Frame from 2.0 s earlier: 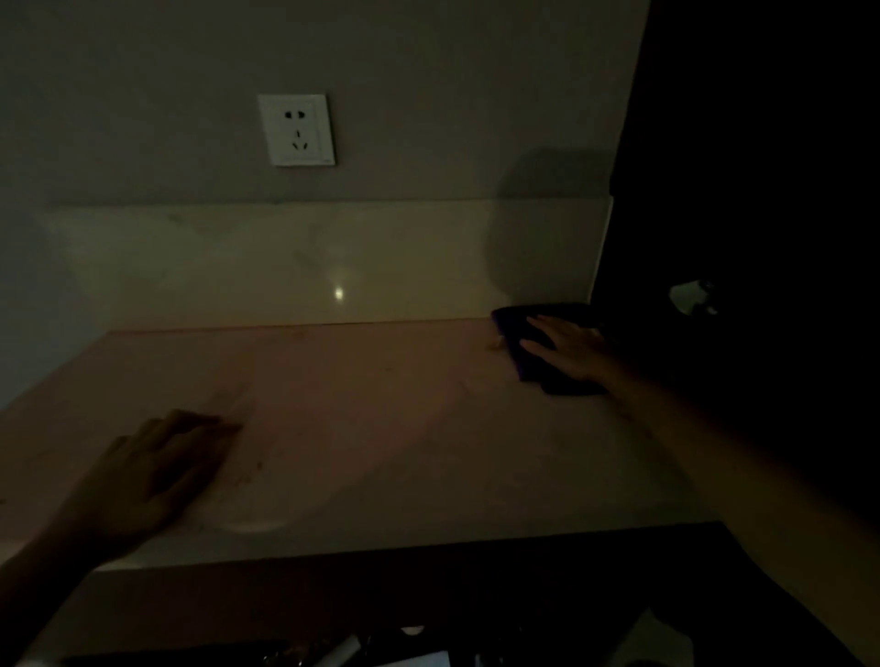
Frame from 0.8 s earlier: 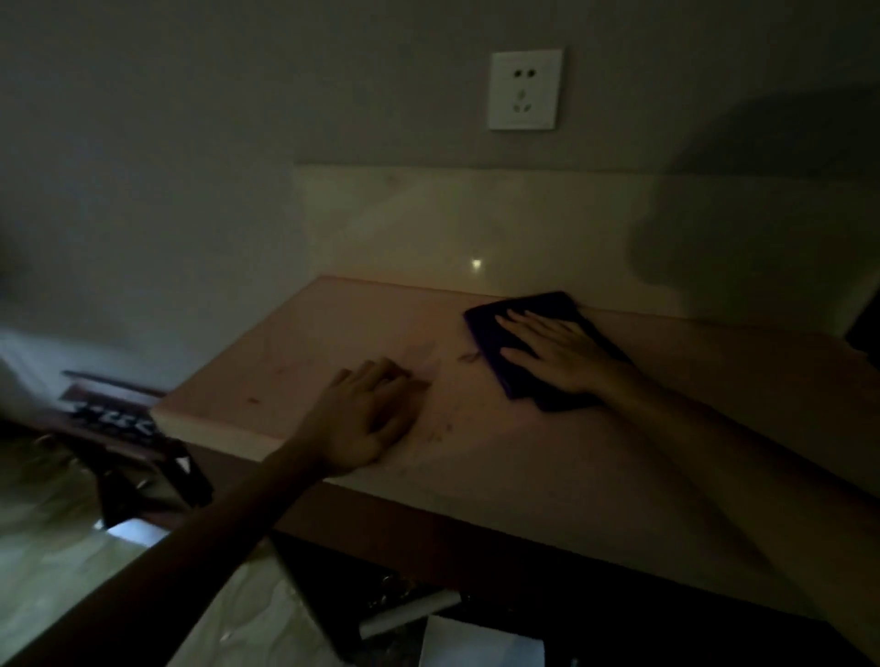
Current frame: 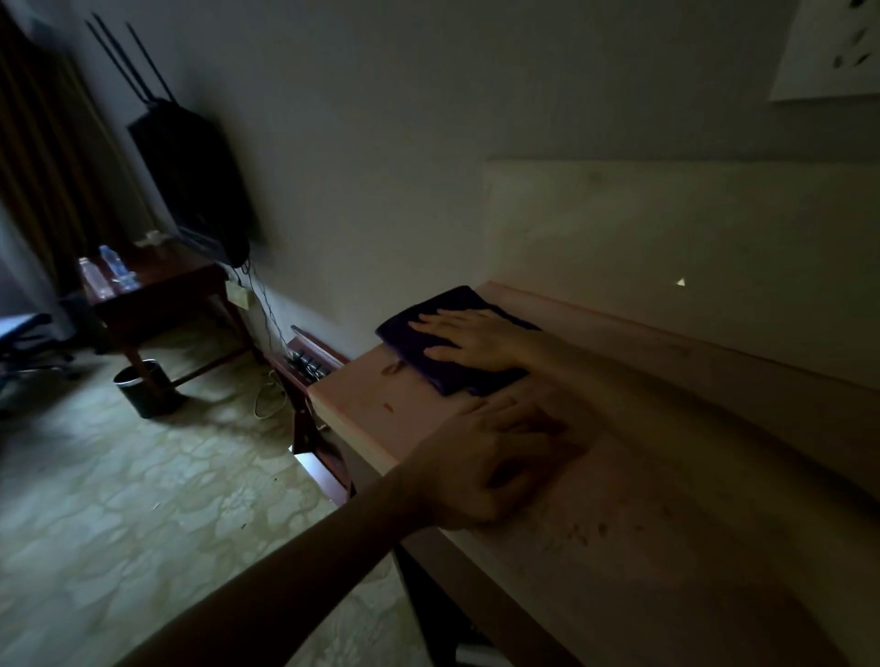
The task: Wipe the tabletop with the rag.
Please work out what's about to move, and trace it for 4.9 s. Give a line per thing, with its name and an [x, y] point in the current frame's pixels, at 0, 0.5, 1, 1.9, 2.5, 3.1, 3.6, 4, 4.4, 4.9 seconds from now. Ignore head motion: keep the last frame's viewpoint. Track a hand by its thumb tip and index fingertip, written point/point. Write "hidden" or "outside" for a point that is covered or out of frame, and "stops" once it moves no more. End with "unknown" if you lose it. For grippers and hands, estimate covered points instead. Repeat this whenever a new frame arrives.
dark blue rag: [454, 338] [788, 460] hidden outside [313, 372] outside hidden hidden outside hidden
left hand: [536, 466]/[576, 439] [552, 474]/[570, 445] [580, 496]/[571, 436] [441, 382]/[459, 381] [318, 315]/[334, 313] [682, 549]/[683, 519] outside outside outside outside
right hand: [427, 352]/[415, 321] [699, 429]/[684, 374] unknown

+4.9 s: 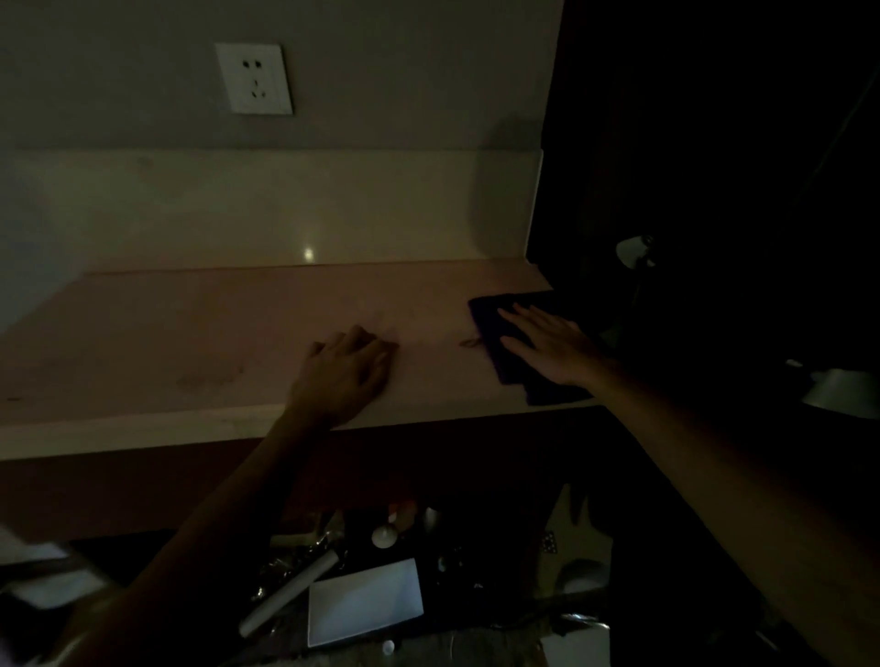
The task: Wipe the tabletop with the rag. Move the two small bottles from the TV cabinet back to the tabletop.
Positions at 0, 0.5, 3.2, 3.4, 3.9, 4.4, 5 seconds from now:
left hand: [387, 361]/[390, 349] [280, 538]/[293, 508] unknown
right hand: [504, 337]/[503, 310] [364, 496]/[355, 467] outside outside unknown

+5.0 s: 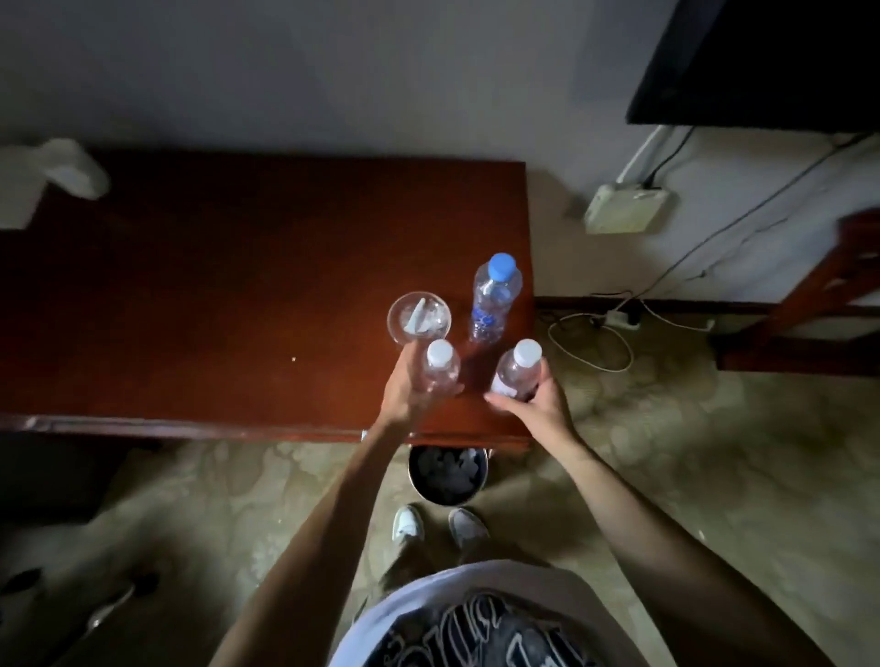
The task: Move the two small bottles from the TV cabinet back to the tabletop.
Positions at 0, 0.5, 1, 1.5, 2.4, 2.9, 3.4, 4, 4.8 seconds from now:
small clear bottle with white cap: [439, 369] [589, 421] [866, 521] outside outside outside outside outside outside
small white-capped bottle with white label: [517, 374] [697, 527] outside outside outside outside outside outside outside
left hand: [463, 385]/[438, 344] [607, 454]/[593, 412] outside/[857, 508] outside outside outside outside outside outside
right hand: [490, 400]/[516, 370] [649, 511]/[702, 514] outside outside outside outside outside outside outside

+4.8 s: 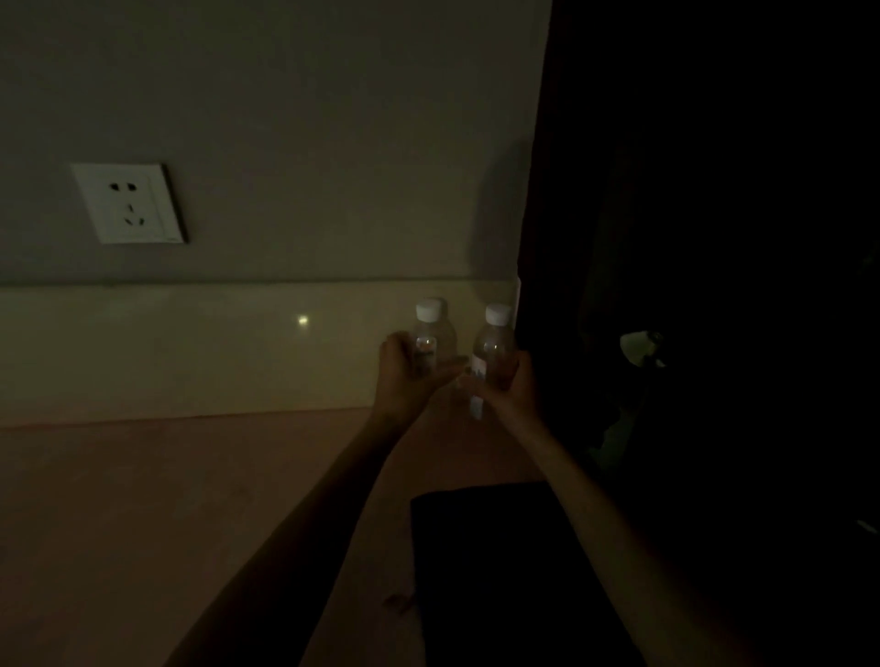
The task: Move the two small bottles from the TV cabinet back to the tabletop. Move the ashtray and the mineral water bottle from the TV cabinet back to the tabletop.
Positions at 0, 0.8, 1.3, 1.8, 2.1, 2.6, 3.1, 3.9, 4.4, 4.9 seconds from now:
small clear bottle with white cap: [432, 351] [425, 385] hidden hidden hidden hidden hidden hidden hidden hidden
small white-capped bottle with white label: [491, 360] [488, 390] hidden hidden hidden hidden hidden hidden hidden hidden
left hand: [460, 369]/[422, 356] [242, 502]/[220, 490] unknown
right hand: [462, 382]/[497, 358] [361, 450]/[378, 440] outside outside outside unknown

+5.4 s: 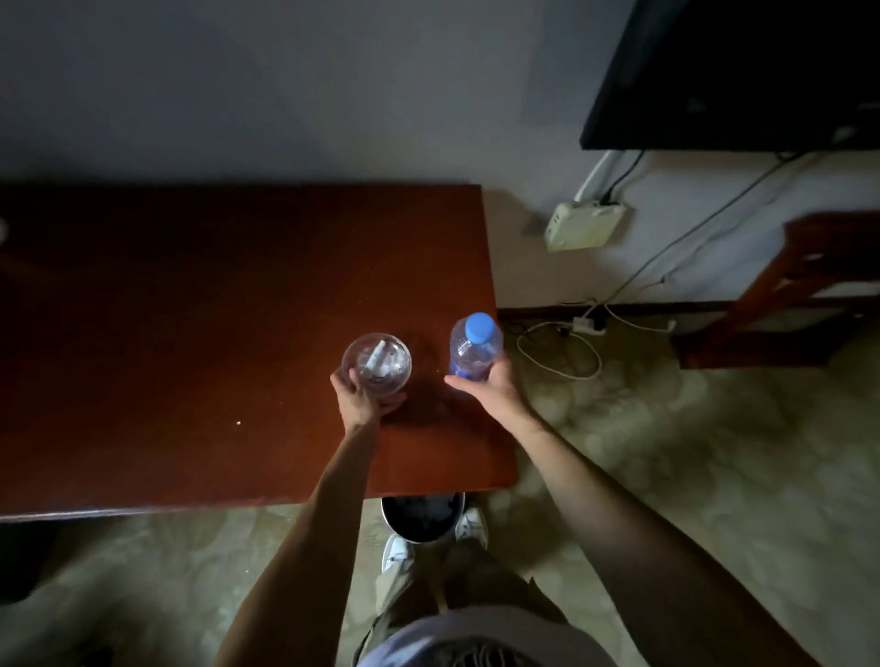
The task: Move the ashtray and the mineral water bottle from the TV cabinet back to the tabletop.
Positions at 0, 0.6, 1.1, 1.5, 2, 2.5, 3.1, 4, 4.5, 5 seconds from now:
round glass ashtray: [375, 364] [608, 438] outside outside outside outside outside outside outside outside
mineral water bottle with blue cap: [474, 349] [755, 577] outside outside outside outside outside outside outside outside
left hand: [355, 365]/[358, 368] [605, 411]/[604, 415] outside outside outside outside outside outside outside outside
right hand: [450, 387]/[471, 355] [690, 563]/[726, 566] outside outside outside outside outside outside outside outside

